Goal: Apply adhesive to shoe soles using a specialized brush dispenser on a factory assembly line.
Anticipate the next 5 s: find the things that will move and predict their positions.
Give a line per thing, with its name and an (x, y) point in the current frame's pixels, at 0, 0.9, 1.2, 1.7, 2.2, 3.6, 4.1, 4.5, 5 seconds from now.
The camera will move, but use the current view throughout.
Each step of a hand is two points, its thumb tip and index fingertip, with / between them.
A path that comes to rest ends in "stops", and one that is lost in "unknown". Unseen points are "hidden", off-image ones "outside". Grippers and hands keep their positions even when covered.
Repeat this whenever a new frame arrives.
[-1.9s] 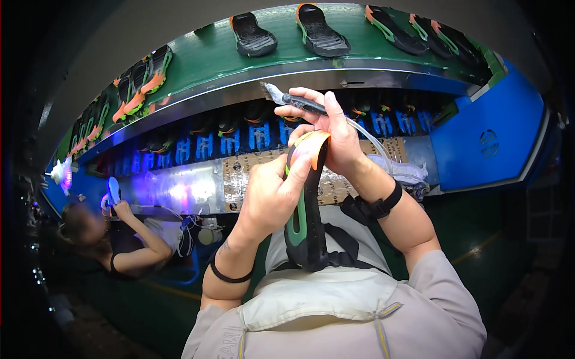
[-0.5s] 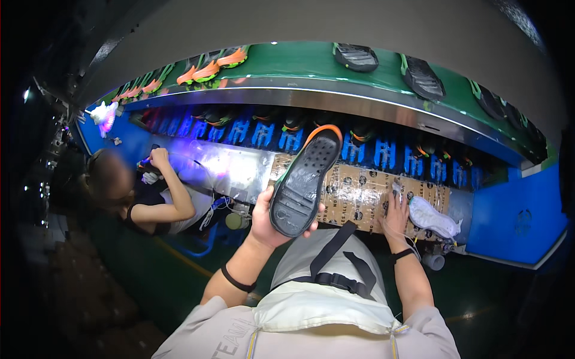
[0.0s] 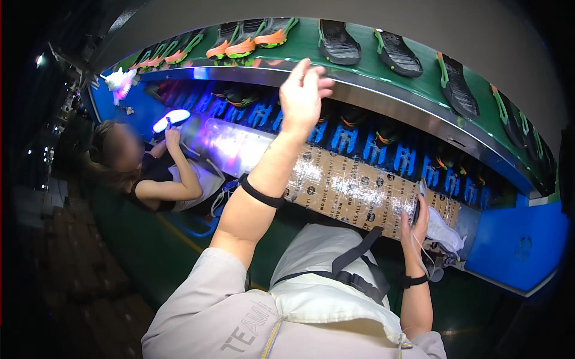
glue brush with feed tube: (419, 205) (426, 216) (422, 206) (491, 123) (392, 166) (344, 165) (335, 172) (314, 215) (319, 218)
black sole with orange and green trim: (274, 32) (270, 47) (270, 50) (282, 137) (306, 168) (333, 180) (308, 168) (268, 141) (272, 124)
left hand: (312, 69)/(310, 62) (229, 39)/(224, 32) (269, 29)/(264, 21) (286, 136)/(303, 126) (272, 153)/(316, 147) (300, 157)/(338, 150) (272, 143)/(313, 132) (232, 129)/(295, 120) (218, 103)/(304, 93)
right hand: (405, 213)/(420, 196) (423, 218)/(428, 209) (415, 203)/(419, 194) (493, 122)/(492, 115) (392, 168)/(387, 158) (335, 170)/(337, 153) (333, 182)/(330, 167) (309, 227)/(303, 211) (317, 228)/(303, 209)

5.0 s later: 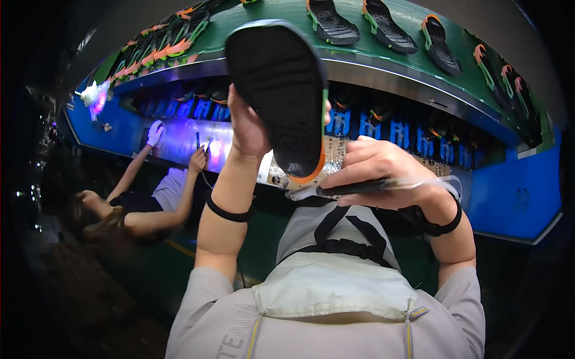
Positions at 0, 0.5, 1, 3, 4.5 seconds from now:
glue brush with feed tube: (341, 188) (350, 183) (372, 152) (332, 125) (346, 208)
black sole with orange and green trim: (280, 99) (345, 115) (284, 120) (305, 139) (309, 107)
left hand: (219, 84)/(304, 69) (348, 78)/(344, 108) (247, 108)/(285, 102) (278, 146)/(309, 130) (264, 108)/(318, 106)
right hand: (340, 200)/(325, 182) (346, 190)/(327, 174) (370, 160)/(365, 146) (321, 144)/(319, 124) (344, 213)/(329, 201)

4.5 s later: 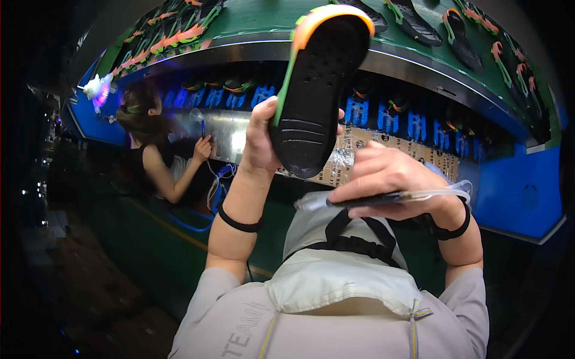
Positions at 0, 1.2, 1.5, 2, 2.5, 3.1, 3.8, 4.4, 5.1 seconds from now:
glue brush with feed tube: (355, 201) (419, 154) (414, 156) (400, 148) (411, 151) (406, 136) (403, 135) (407, 130) (344, 109)
black sole with orange and green trim: (316, 92) (304, 32) (272, 4) (266, 2) (287, 9) (293, 8) (301, 7) stops
black sole with orange and green trim: (201, 22) (201, 22) (201, 22) (201, 22) (201, 22) (201, 22) (213, 21) (263, 102) (329, 132)
left hand: (268, 93)/(326, 92) (267, 33)/(316, 31) (254, 16)/(268, 22) (240, 26)/(238, 10) (268, 4)/outside outside (217, 27)/(204, 29) (276, 100)/(281, 92) (296, 120)/(332, 111)
right hand: (353, 206)/(336, 193) (416, 166)/(413, 145) (408, 163)/(408, 146) (396, 158)/(398, 144) (410, 157)/(410, 146) (404, 137)/(403, 126) (405, 140)/(403, 129) (407, 130)/(401, 122) (336, 111)/(334, 103)

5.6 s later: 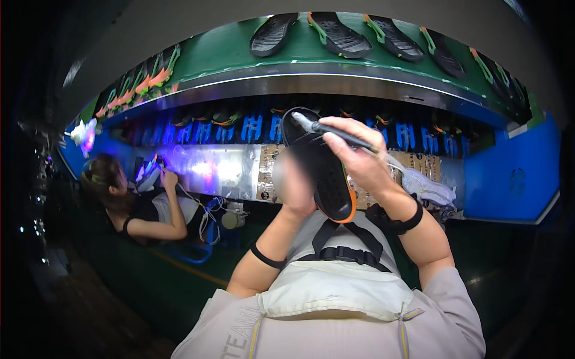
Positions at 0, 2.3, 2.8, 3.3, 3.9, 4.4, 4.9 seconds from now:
glue brush with feed tube: (332, 133) (324, 185) (341, 162) (318, 159) (305, 196) (282, 152) (278, 184)
black sole with orange and green trim: (319, 166) (322, 139) (265, 157) (292, 173) (277, 152) (275, 157) (258, 139)
left hand: (282, 153)/(321, 138) (337, 107)/(325, 133) (226, 151)/(257, 138) (278, 182)/(298, 171) (263, 161)/(292, 150) (254, 165)/(281, 145) (257, 171)/(282, 148)
right hand: (325, 145)/(323, 129) (322, 196)/(300, 182) (339, 169)/(333, 157) (312, 160)/(311, 157) (300, 199)/(297, 188) (275, 163)/(269, 146) (270, 187)/(262, 176)

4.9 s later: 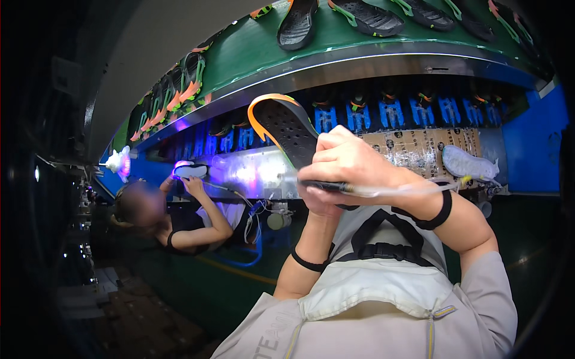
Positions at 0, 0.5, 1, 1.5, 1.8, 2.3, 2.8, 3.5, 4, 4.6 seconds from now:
glue brush with feed tube: (323, 185) (321, 209) (344, 212) (362, 199) (371, 204) (396, 163) (402, 167) (407, 167) (389, 159) (390, 139)
black sole with orange and green trim: (295, 139) (266, 140) (263, 141) (327, 117) (355, 129) (340, 140) (242, 52) stops
black sole with orange and green trim: (192, 78) (192, 78) (192, 78) (192, 78) (192, 78) (192, 78) (192, 78) (183, 91) (180, 97) (293, 155)
left hand: (299, 173)/(323, 145) (266, 170)/(297, 141) (240, 172)/(297, 136) (277, 135)/(323, 122) (314, 121)/(340, 122) (299, 144)/(329, 132) (236, 81)/(258, 74) (189, 91)/(182, 91) (199, 97)/(182, 104) (302, 160)/(307, 140)
right hand: (315, 189)/(305, 179) (322, 206)/(305, 196) (341, 218)/(321, 209) (360, 210)/(340, 199) (367, 210)/(348, 203) (394, 180)/(383, 156) (397, 181)/(392, 160) (402, 179)/(402, 160) (387, 168)/(381, 153) (387, 142)/(381, 135)

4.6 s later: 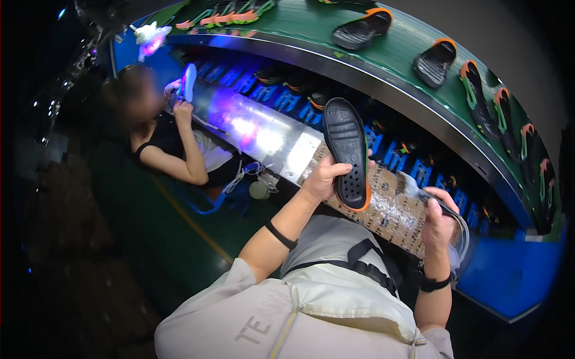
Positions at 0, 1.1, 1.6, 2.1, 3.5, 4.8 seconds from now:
glue brush with feed tube: (431, 199) (401, 175) (410, 172) (391, 202) (399, 213) (369, 193)
black sole with orange and green trim: (347, 154) (382, 187) (375, 173) (357, 132) (407, 155) (361, 154)
left hand: (350, 163)/(363, 149) (355, 159)/(391, 163) (349, 144)/(387, 148) (316, 110)/(385, 129) (422, 125)/(405, 148) (343, 158)/(369, 159)
right hand: (429, 200)/(426, 191) (391, 174)/(398, 161) (403, 177)/(405, 163) (379, 214)/(380, 197) (390, 216)/(377, 199) (362, 193)/(366, 184)

